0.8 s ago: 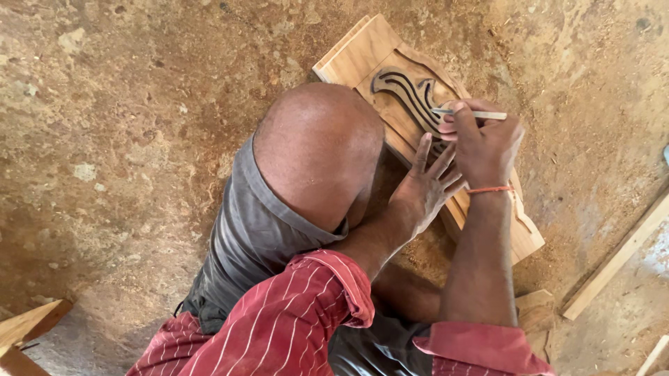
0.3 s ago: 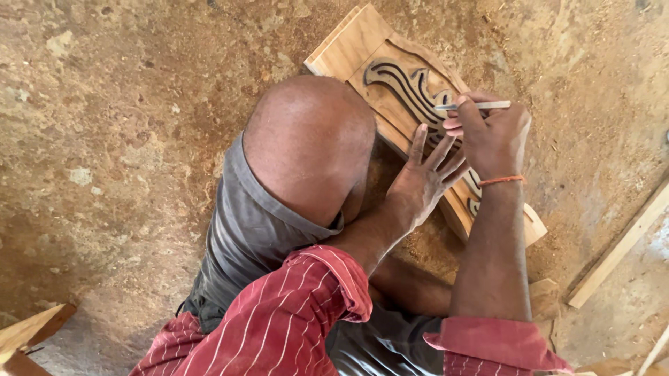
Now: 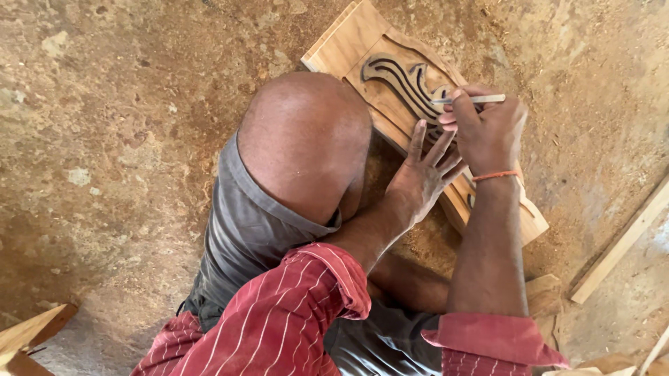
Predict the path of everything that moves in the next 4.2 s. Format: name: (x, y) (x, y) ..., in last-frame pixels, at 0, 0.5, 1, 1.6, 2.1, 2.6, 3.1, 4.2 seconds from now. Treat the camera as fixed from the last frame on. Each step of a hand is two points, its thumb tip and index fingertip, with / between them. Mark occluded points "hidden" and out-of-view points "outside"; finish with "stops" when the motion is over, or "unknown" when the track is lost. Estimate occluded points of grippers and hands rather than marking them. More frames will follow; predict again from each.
thin metal carving chisel: (468, 100) (465, 98) (457, 104) (449, 81) (454, 77) (455, 87) (462, 99) (476, 126)
left hand: (432, 194)/(471, 157) (428, 195)/(468, 160) (432, 195)/(464, 163) (429, 191)/(441, 163) (430, 192)/(444, 162) (431, 193)/(437, 174) (428, 198)/(469, 160) (427, 194)/(463, 160)
right hand: (458, 90)/(453, 91) (456, 91)/(452, 90) (449, 96)/(448, 93) (443, 69)/(437, 69) (448, 64)/(444, 64) (450, 72)/(441, 70) (454, 87)/(449, 89) (471, 111)/(468, 111)

